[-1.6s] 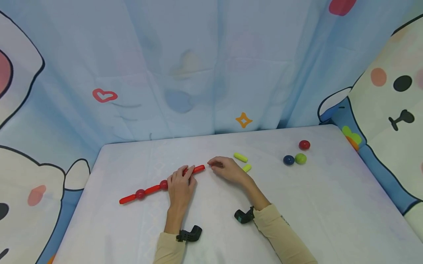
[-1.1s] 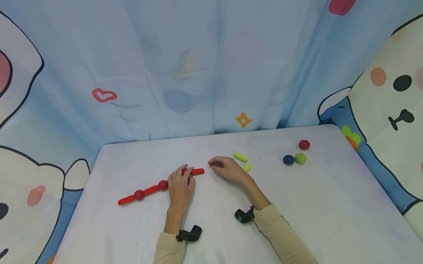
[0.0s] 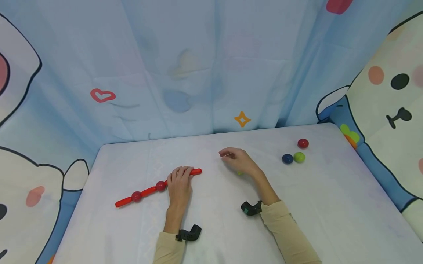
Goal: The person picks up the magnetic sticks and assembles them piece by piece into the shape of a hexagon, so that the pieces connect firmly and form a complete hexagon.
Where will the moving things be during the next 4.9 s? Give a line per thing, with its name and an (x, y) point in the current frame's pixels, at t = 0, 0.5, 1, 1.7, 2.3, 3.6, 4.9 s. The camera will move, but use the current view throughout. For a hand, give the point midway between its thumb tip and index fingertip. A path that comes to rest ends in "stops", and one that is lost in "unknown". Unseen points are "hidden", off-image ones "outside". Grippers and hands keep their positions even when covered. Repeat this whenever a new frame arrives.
red magnetic ball: (303, 144) (303, 144) (303, 144) (303, 144) hidden (303, 144) (284, 130)
right hand: (233, 155) (241, 151) (247, 147) (266, 136) (297, 131) (312, 140) (294, 127)

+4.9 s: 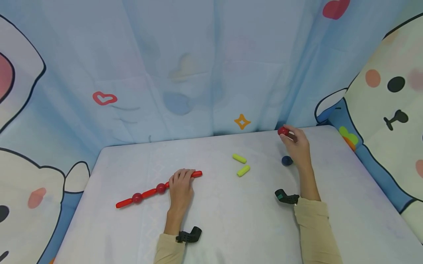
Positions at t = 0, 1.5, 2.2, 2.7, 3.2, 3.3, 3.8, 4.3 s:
red magnetic ball: (283, 132) (210, 169) (209, 171) (206, 171) stops
right hand: (293, 129) (221, 167) (219, 169) (221, 168) (222, 168) (222, 167) (225, 165) (236, 156)

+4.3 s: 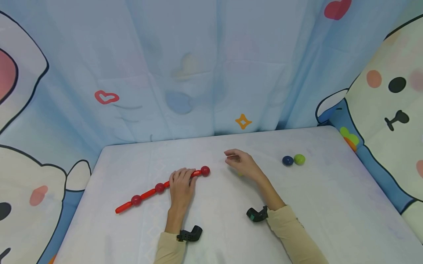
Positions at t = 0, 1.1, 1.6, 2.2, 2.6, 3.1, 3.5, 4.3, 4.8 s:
red chain of magnetic sticks and balls: (159, 188) (155, 190) (154, 191) (154, 192) (154, 192) (153, 192) (153, 192) (153, 192) (149, 194)
yellow-green magnetic stick: hidden (240, 158) (240, 158) (240, 158) (228, 157) (218, 166) (214, 169) (212, 171) (208, 171)
right hand: (237, 156) (252, 156) (252, 157) (252, 156) (240, 157) (230, 165) (227, 168) (225, 170) (228, 166)

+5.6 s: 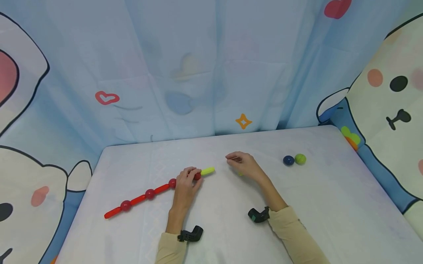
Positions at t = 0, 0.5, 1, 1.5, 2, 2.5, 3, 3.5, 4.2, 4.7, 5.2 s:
blue magnetic ball: (288, 160) (288, 160) (288, 160) (288, 160) (288, 160) (289, 161) (284, 157) (278, 155) (276, 155) (274, 154) (265, 150)
right hand: (239, 159) (251, 153) (256, 153) (261, 151) (282, 149) (290, 152) (286, 156) (282, 155) (280, 155) (279, 153) (271, 149)

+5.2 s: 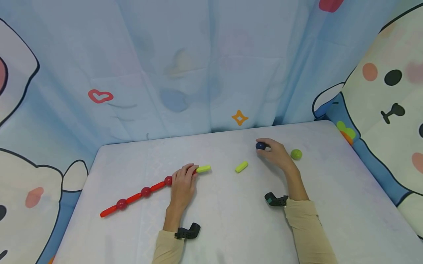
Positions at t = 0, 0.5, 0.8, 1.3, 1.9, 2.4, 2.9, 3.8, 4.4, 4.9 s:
red chain of magnetic sticks and balls: (145, 193) (145, 193) (145, 193) (145, 193) (145, 193) (144, 194) (141, 195) (135, 197) stops
yellow-green magnetic stick: (204, 169) (203, 169) (204, 169) (204, 169) (204, 169) (203, 170) (200, 172) (195, 170) (195, 172) (195, 177)
blue magnetic ball: (261, 146) (238, 151) (224, 158) (216, 166) (215, 167) (214, 168) (211, 169) (204, 169) (204, 171) (199, 185)
yellow-green magnetic stick: (242, 167) (242, 167) (242, 167) (242, 167) (242, 167) (242, 167) (242, 167) (242, 167) (240, 165) (236, 158)
right hand: (268, 145) (247, 151) (233, 159) (225, 165) (224, 167) (224, 168) (226, 167) (254, 161) (252, 163) (249, 158)

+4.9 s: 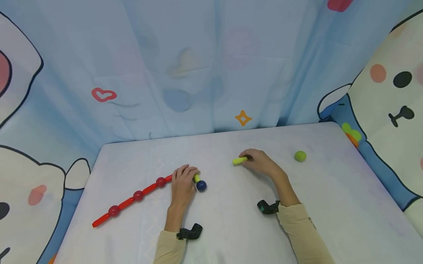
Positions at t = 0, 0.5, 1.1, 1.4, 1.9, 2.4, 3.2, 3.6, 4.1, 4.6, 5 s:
yellow-green magnetic stick: (197, 177) (200, 172) (198, 171) (199, 171) (198, 172) (198, 171) (196, 170) (193, 170) stops
blue magnetic ball: (201, 186) (210, 171) (208, 169) (208, 169) (207, 170) (206, 170) (204, 168) stops
yellow-green magnetic stick: (240, 160) (240, 160) (240, 160) (240, 160) (238, 160) (222, 168) (216, 169) (214, 168) stops
right hand: (253, 159) (253, 159) (252, 160) (252, 160) (250, 160) (235, 168) (232, 169) (233, 166) (245, 157) (258, 148) (278, 138)

